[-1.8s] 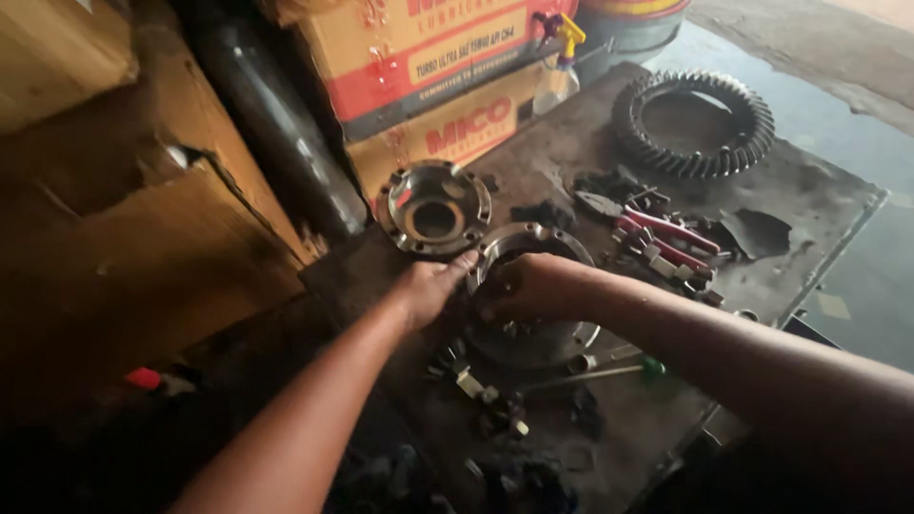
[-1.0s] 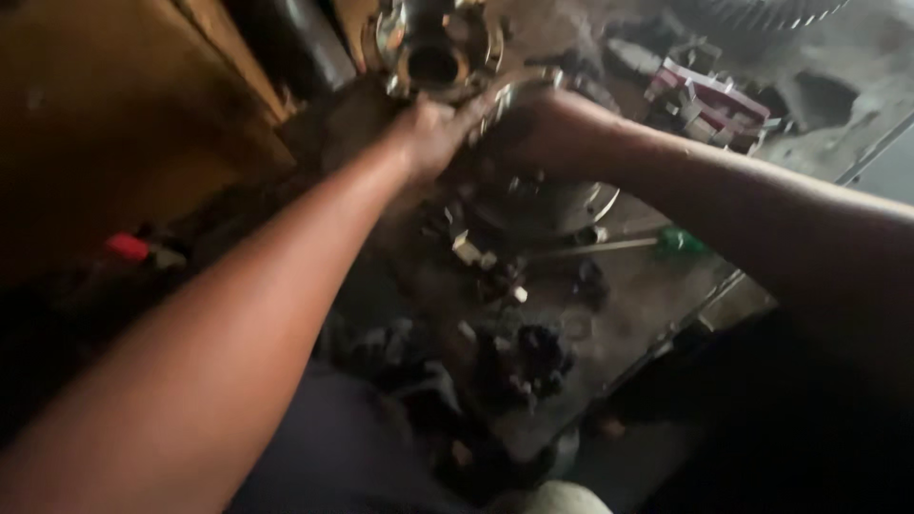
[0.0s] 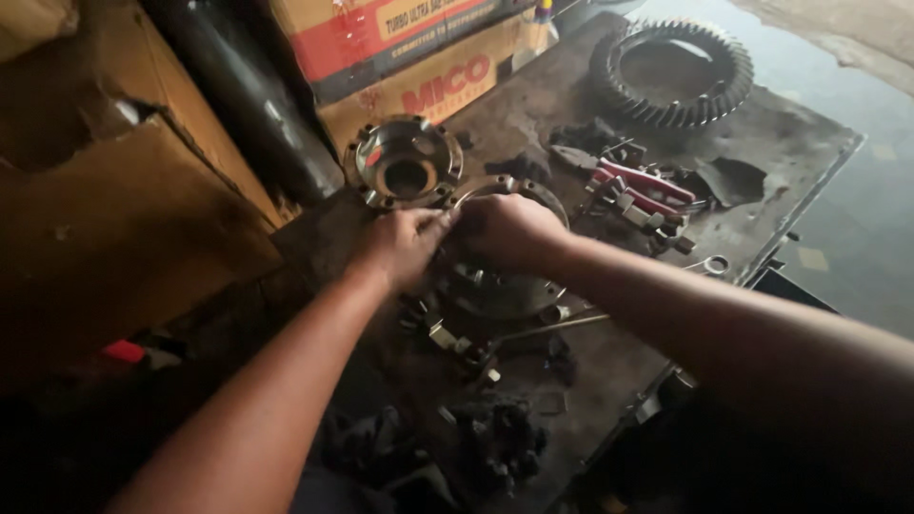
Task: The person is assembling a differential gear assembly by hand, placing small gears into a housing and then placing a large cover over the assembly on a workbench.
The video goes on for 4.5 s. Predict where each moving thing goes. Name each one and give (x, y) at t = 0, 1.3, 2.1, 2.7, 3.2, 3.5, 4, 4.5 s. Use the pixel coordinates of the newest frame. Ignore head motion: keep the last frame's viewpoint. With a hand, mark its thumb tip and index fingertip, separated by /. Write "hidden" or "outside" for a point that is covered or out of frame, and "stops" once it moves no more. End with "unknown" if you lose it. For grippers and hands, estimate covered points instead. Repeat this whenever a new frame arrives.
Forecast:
left hand: (450, 216)/(440, 216) (441, 229)/(436, 222) (441, 213)/(434, 222) (436, 203)/(438, 220) (450, 199)/(434, 229) (453, 194)/(433, 228) (457, 196)/(439, 226) (462, 202)/(438, 229)
right hand: (453, 249)/(460, 235) (461, 259)/(464, 259) (447, 253)/(448, 248) (455, 262)/(457, 255) (448, 251)/(441, 244) (467, 256)/(458, 250) stops

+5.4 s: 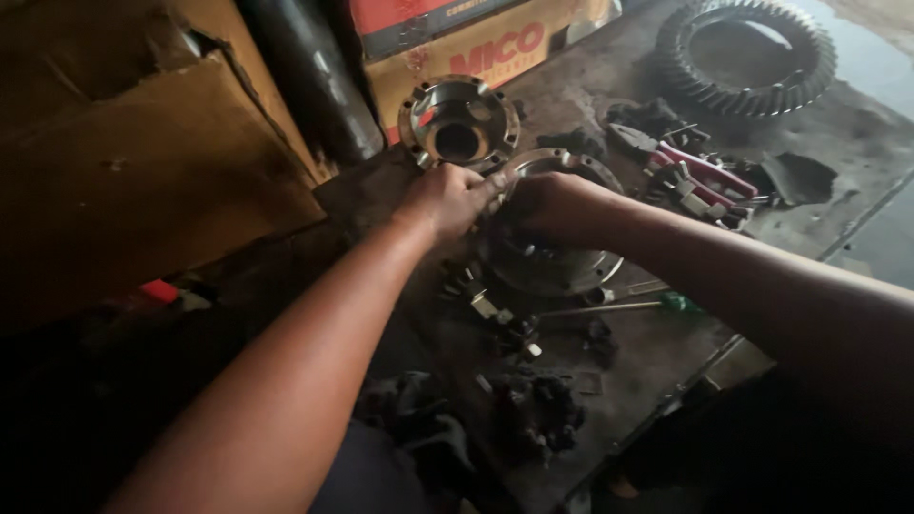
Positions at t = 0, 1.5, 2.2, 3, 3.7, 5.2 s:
left hand: (509, 175)/(485, 203) (498, 181)/(470, 210) (498, 181)/(468, 212) (504, 179)/(472, 210) stops

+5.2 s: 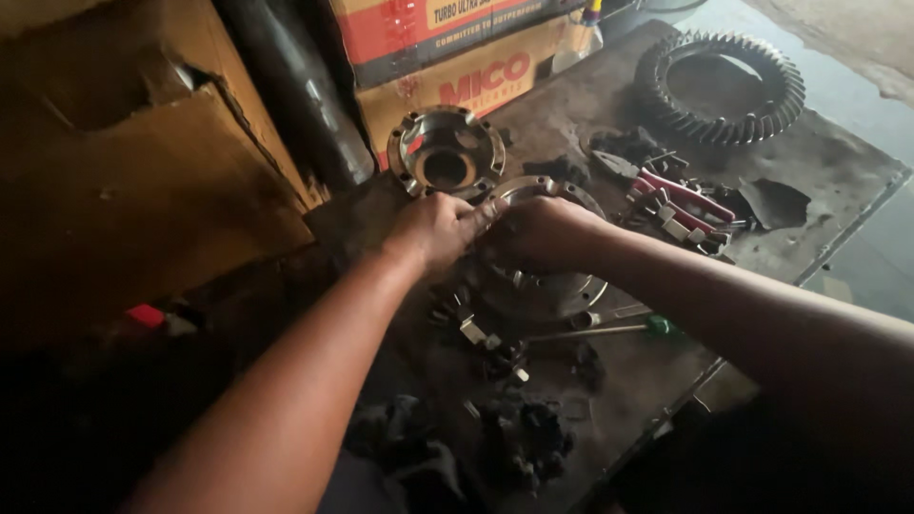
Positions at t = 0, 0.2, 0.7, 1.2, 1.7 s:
right hand: (498, 255)/(503, 244) (516, 248)/(504, 243) (496, 250)/(493, 241) (524, 254)/(510, 251) (502, 260)/(507, 252)

